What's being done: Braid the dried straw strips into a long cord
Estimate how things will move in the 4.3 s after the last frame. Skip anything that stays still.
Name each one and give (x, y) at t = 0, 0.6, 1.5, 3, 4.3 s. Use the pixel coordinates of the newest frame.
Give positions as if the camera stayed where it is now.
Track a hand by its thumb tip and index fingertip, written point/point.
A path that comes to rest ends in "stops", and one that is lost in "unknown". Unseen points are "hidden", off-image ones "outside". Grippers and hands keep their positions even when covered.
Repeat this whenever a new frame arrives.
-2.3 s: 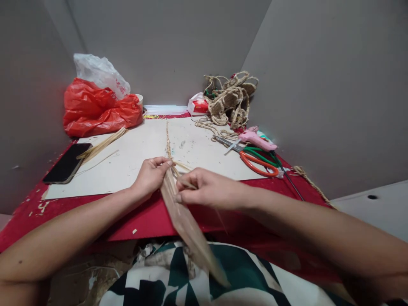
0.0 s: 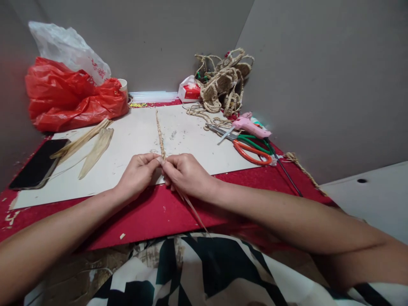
left hand: (166, 161)/(163, 171) (167, 159)/(164, 168) (170, 157)/(163, 161) (172, 188)/(189, 172) (169, 164)/(163, 176)
right hand: (160, 163)/(165, 178) (162, 168)/(162, 170) (160, 160)/(164, 172) (164, 169)/(170, 175) (170, 169)/(176, 176)

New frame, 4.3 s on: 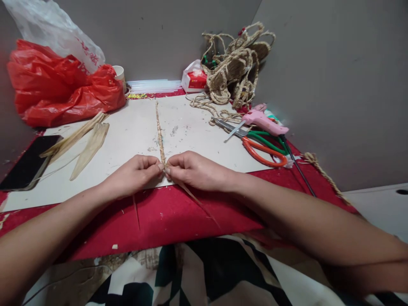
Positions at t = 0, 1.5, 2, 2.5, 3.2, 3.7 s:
braided straw cord: (160, 140) (159, 143) (153, 150) (152, 146) (150, 140) (155, 142)
wide dried husk strip: (91, 150) (91, 150) (91, 150) (90, 156) (218, 238) (193, 230)
right hand: (167, 173)/(174, 181) (181, 177)/(186, 185) (113, 127)/(116, 131) (97, 135)/(96, 135) (184, 176)/(191, 177) (161, 189)/(166, 192)

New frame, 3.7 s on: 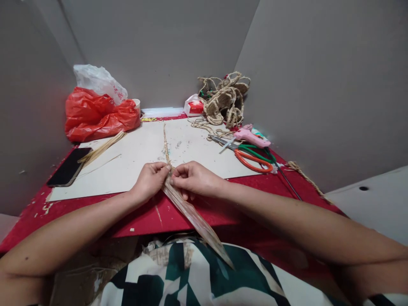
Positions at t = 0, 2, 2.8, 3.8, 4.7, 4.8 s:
wide dried husk strip: (196, 221) (153, 162) (102, 156) stops
left hand: (173, 167)/(170, 178) (172, 167)/(174, 170) (174, 166)/(176, 174) (177, 166)/(182, 170) (177, 169)/(172, 180) (177, 170)/(171, 181)
right hand: (170, 183)/(174, 185) (132, 154)/(149, 160) (177, 166)/(181, 169) (180, 167)/(184, 176) (180, 170)/(180, 172) (180, 172)/(180, 173)

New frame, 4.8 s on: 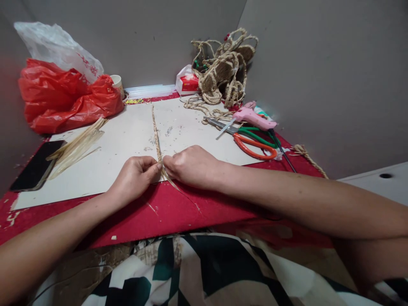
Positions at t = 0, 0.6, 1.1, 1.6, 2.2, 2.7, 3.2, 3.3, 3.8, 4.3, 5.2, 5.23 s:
braided straw cord: (157, 140) (155, 140) (155, 138) (154, 139) (148, 138) (150, 141) (152, 142) (151, 142) (152, 139) (157, 137) stops
left hand: (163, 165)/(157, 179) (163, 166)/(161, 178) (163, 171)/(161, 179) (165, 164)/(160, 175) (161, 161)/(156, 173) (157, 172)/(157, 182) (168, 184)/(169, 183) (169, 185)/(169, 183) (163, 169)/(165, 174) (163, 167)/(164, 178) (169, 166)/(165, 178) (169, 166)/(166, 179)
right hand: (167, 167)/(168, 167) (165, 166)/(166, 176) (165, 170)/(164, 180) (159, 177)/(161, 180) (151, 162)/(159, 176) (156, 168)/(160, 175) (158, 172)/(166, 175) (159, 173)/(162, 176) (161, 170)/(164, 173) (165, 169)/(169, 177) (172, 169)/(175, 177) (172, 170)/(174, 177)

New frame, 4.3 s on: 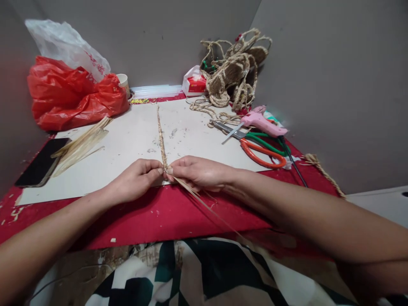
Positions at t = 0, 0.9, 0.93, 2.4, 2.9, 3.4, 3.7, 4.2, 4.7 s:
left hand: (166, 171)/(166, 182) (172, 170)/(167, 183) (172, 170)/(168, 183) (162, 181)/(158, 191) (159, 213)/(161, 207) (169, 175)/(165, 186) (166, 177)/(169, 187) (174, 173)/(166, 186) (177, 174)/(172, 187)
right hand: (167, 173)/(171, 181) (175, 173)/(178, 182) (174, 174)/(177, 182) (165, 176)/(167, 185) (162, 180)/(161, 186) (164, 175)/(168, 184) (169, 179)/(172, 189) (176, 176)/(180, 187) (175, 208)/(178, 210)

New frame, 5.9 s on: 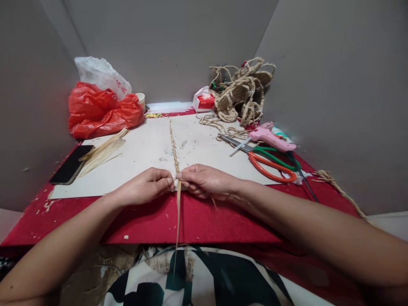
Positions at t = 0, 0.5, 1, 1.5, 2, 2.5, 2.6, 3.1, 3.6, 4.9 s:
wide dried husk strip: (103, 156) (103, 156) (103, 156) (103, 156) (114, 173) (130, 195) (137, 202) (158, 212) (156, 215) (177, 216)
left hand: (178, 181)/(173, 193) (113, 159)/(112, 158) (105, 146)/(102, 147) (107, 143)/(107, 139) (121, 144)/(119, 145) (164, 166)/(165, 166) (172, 173)/(170, 173) (169, 179)/(166, 177) (172, 184)/(170, 177) (178, 181)/(173, 181)

